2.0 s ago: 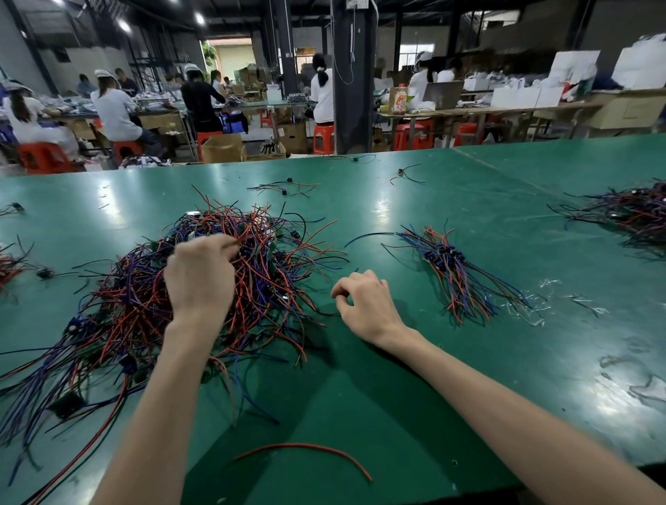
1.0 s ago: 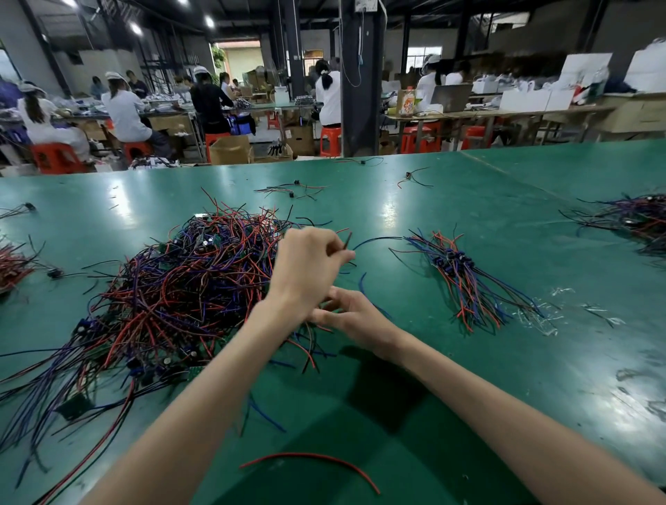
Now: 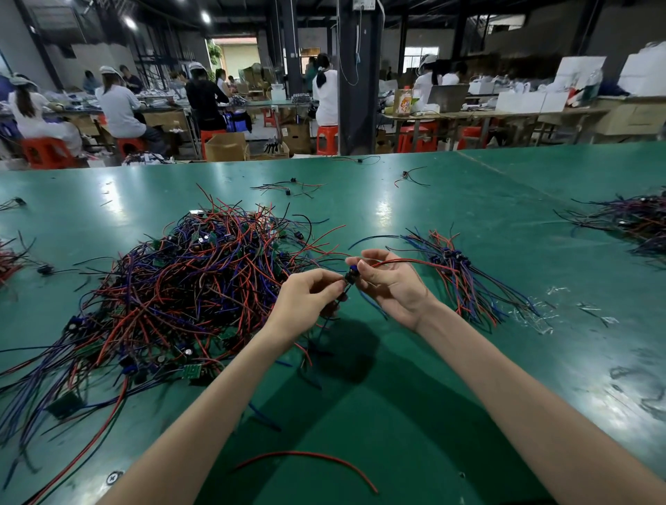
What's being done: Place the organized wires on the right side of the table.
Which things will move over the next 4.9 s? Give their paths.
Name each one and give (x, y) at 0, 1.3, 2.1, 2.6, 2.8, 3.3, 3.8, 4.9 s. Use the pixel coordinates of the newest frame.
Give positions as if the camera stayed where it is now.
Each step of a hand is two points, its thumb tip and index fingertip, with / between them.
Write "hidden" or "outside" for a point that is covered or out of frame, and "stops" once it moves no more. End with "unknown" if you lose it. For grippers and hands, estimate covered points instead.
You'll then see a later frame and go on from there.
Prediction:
small circuit module with red, blue and black wires: (352, 275) (342, 313) (345, 328) (339, 324) (340, 324) (347, 326) (350, 324) (327, 271)
left hand: (339, 284)/(344, 284) (353, 300)/(354, 308) (360, 318)/(367, 324) (357, 312)/(362, 316) (357, 314)/(363, 320) (363, 317)/(369, 323) (363, 318)/(369, 322) (333, 276)/(334, 266)
right hand: (357, 265)/(365, 253) (381, 251)/(377, 258) (386, 260)/(390, 270) (395, 259)/(398, 267) (394, 246)/(402, 257) (391, 253)/(403, 264) (403, 238)/(401, 262) (325, 286)/(320, 297)

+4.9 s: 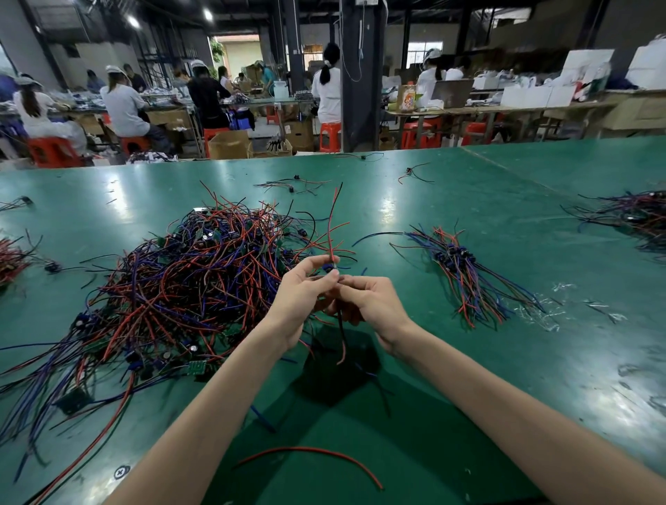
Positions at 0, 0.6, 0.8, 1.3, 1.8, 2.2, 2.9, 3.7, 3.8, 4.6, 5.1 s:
small circuit module with red, blue and black wires: (331, 268) (279, 241) (277, 242) (267, 239) (268, 238) (270, 239) (271, 247) (271, 253) (273, 253) (267, 254) (275, 250)
left hand: (337, 273)/(338, 263) (288, 245)/(285, 234) (285, 246)/(282, 234) (275, 243)/(275, 231) (274, 241)/(272, 229) (278, 242)/(278, 231) (278, 250)/(279, 240) (283, 266)/(279, 251) (287, 266)/(282, 252) (281, 264)/(276, 250) (292, 260)/(287, 247)
right hand: (329, 283)/(324, 294) (322, 317)/(321, 318) (326, 312)/(321, 313) (339, 305)/(330, 306) (344, 301)/(333, 303) (342, 302)/(339, 302) (329, 326)/(324, 325) (305, 343)/(304, 343) (309, 347)/(310, 344) (312, 345)/(302, 342) (308, 345)/(303, 345)

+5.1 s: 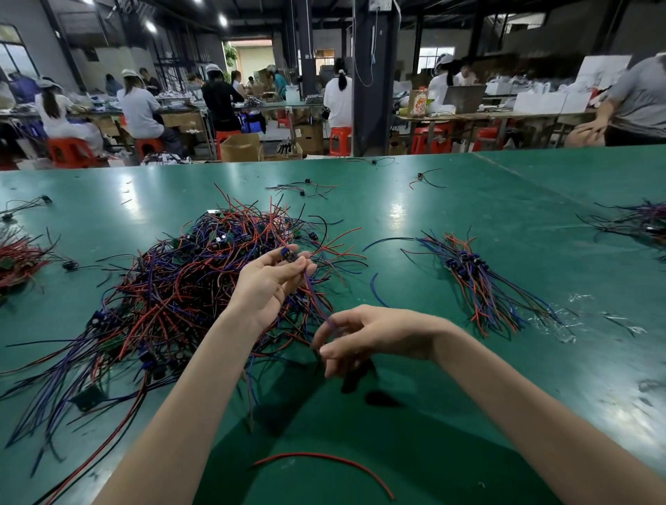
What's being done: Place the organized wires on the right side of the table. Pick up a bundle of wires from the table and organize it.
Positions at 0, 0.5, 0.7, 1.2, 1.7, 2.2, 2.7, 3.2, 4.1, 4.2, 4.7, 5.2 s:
small circuit module with red, blue and black wires: (288, 254) (333, 272) (373, 236) (461, 260) hidden hidden hidden hidden hidden hidden hidden hidden
small circuit module with red, blue and black wires: hidden hidden hidden hidden hidden hidden hidden hidden (222, 162) (229, 165) (235, 142) (352, 245)
left hand: (304, 264)/(300, 251) (348, 281)/(344, 267) (345, 276)/(345, 258) (333, 274)/(338, 262) (268, 243)/(278, 234) (263, 273)/(265, 269) (279, 257)/(280, 256) (230, 233)/(219, 241) (200, 146)/(203, 151) (203, 144)/(206, 148) (212, 142)/(217, 137) (336, 251)/(341, 250)
right hand: (320, 350)/(315, 349) (341, 294)/(346, 300) (375, 254)/(375, 261) (461, 271)/(476, 276) (462, 255)/(472, 253) (413, 267)/(415, 270) (384, 281)/(386, 284) (371, 293)/(376, 296) (371, 295)/(375, 297) (371, 294)/(375, 298) (371, 291)/(375, 294) (375, 249)/(342, 274)

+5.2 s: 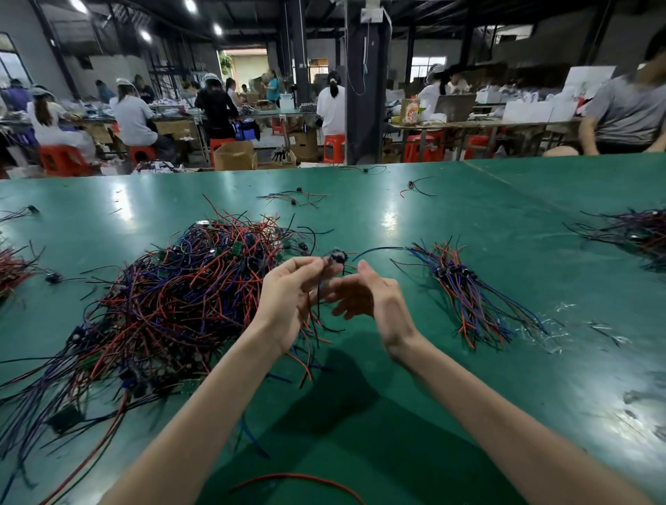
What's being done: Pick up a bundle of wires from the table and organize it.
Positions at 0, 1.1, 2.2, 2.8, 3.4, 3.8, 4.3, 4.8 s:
small circuit module with red, blue and black wires: (337, 257) (353, 292) (340, 301) (345, 306) (347, 319) (347, 320) (350, 329) (345, 335)
left hand: (322, 264)/(326, 263) (345, 321)/(346, 310) (341, 307)/(338, 305) (350, 303)/(343, 317) (346, 311)/(342, 321) (345, 312)/(353, 312) (358, 311)/(350, 326) (352, 323)/(365, 333)
right hand: (360, 261)/(328, 287) (355, 287)/(356, 281) (340, 297)/(338, 293) (344, 301)/(344, 296) (353, 298)/(353, 290) (366, 286)/(364, 274) (395, 278)/(403, 256) (387, 271)/(398, 255)

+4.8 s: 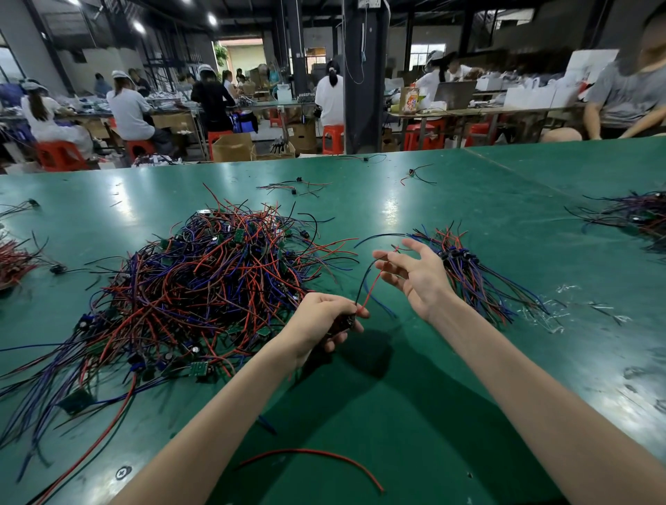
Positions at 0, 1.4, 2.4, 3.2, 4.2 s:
left hand: (355, 307)/(368, 316) (356, 313)/(360, 325) stops
right hand: (389, 256)/(399, 240) (364, 277)/(359, 274) (390, 259)/(390, 266) (381, 264)/(396, 271) (394, 257)/(390, 262)

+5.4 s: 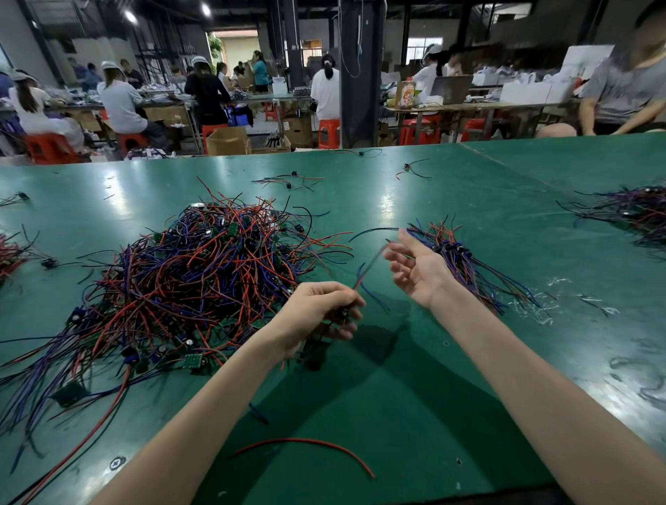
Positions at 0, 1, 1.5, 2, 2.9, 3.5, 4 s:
small circuit module with red, blue and black wires: (341, 309) (318, 258) (309, 256) (291, 252) (287, 247) (277, 244) (275, 244)
left hand: (354, 295)/(364, 306) (323, 263)/(326, 251) (318, 270)/(319, 248) (302, 264)/(299, 245) (300, 257)/(297, 239) (290, 256)/(285, 238) (289, 255)/(283, 237)
right hand: (396, 231)/(388, 250) (329, 289)/(320, 294) (326, 307)/(311, 307) (318, 319)/(308, 320) (318, 302)/(330, 318) (335, 305)/(325, 321) (351, 312)/(323, 309)

